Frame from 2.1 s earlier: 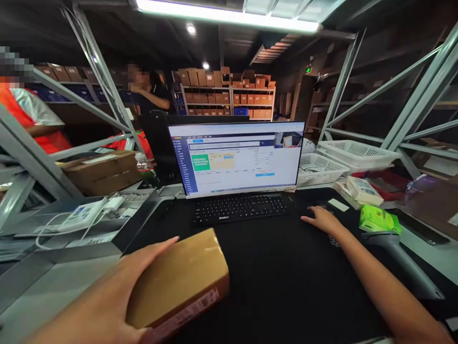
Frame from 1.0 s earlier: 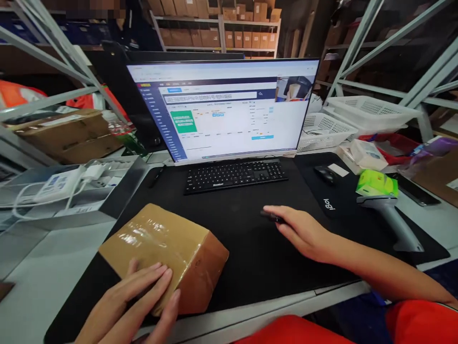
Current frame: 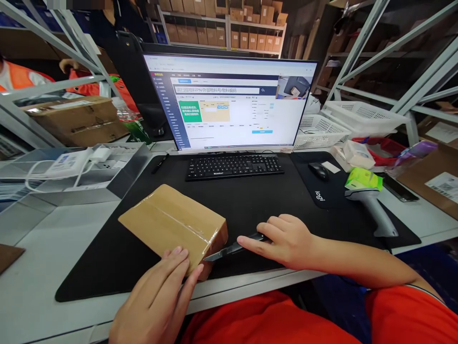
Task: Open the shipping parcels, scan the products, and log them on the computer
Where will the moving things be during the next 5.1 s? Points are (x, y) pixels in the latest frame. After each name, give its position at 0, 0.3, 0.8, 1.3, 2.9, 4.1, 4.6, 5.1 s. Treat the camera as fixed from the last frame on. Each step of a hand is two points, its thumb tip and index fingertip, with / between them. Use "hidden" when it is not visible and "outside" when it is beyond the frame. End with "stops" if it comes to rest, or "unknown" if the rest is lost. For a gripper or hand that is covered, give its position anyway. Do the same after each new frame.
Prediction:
small brown cardboard parcel: (175, 227) (174, 230) (178, 236) (173, 229) (164, 247) (137, 224) (130, 230) (121, 236)
black utility knife: (235, 247) (260, 199) (189, 198) (176, 197) (200, 207) (210, 203) (290, 168) (290, 168)
silver eyewear product box: hidden hidden hidden hidden (151, 239) (140, 213) (136, 221) (133, 229)
left hand: (192, 272)/(191, 257) (182, 276)/(192, 264) (174, 260)/(165, 230) (184, 253)/(164, 231) (141, 239)/(140, 213) (118, 228)/(131, 220) unknown
right hand: (257, 244)/(239, 242) (284, 205)/(263, 198) (203, 198)/(180, 195) (159, 189)/(170, 191) (192, 234)/(194, 208) (223, 190)/(202, 197) (297, 174)/(294, 171) (229, 182)/(222, 176)

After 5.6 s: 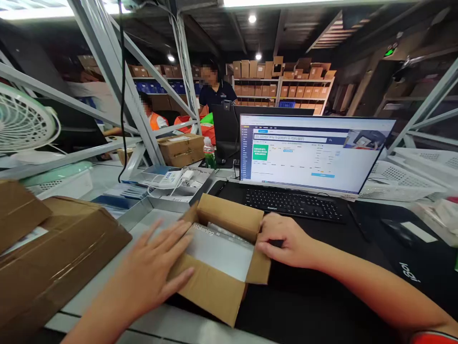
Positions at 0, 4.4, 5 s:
small brown cardboard parcel: (213, 256) (161, 218) (161, 218)
frosted plastic pouch with dark item: (228, 235) (225, 244) (222, 267)
silver eyewear product box: (217, 254) (217, 254) (268, 240)
left hand: (193, 268)/(198, 237) (197, 210)/(203, 201) (230, 261)/(231, 242)
right hand: (257, 245)/(258, 253) (272, 309)/(280, 326) (296, 264)/(284, 216)

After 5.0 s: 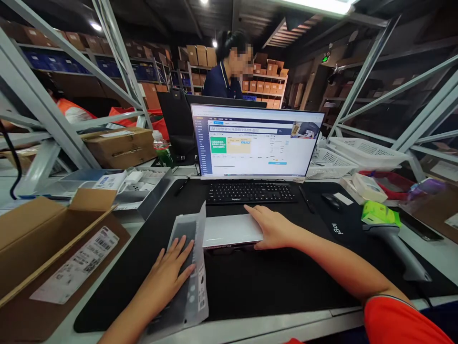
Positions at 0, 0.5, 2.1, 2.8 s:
frosted plastic pouch with dark item: (182, 272) (189, 249) stops
silver eyewear product box: (230, 232) (252, 219) (243, 234) (242, 235)
left hand: (192, 264)/(193, 244) (254, 252)/(244, 216) (213, 235)/(210, 229) (215, 237)/(213, 232)
right hand: (255, 248)/(243, 207) (273, 245)/(289, 201) (278, 223)/(275, 226) (280, 219)/(275, 231)

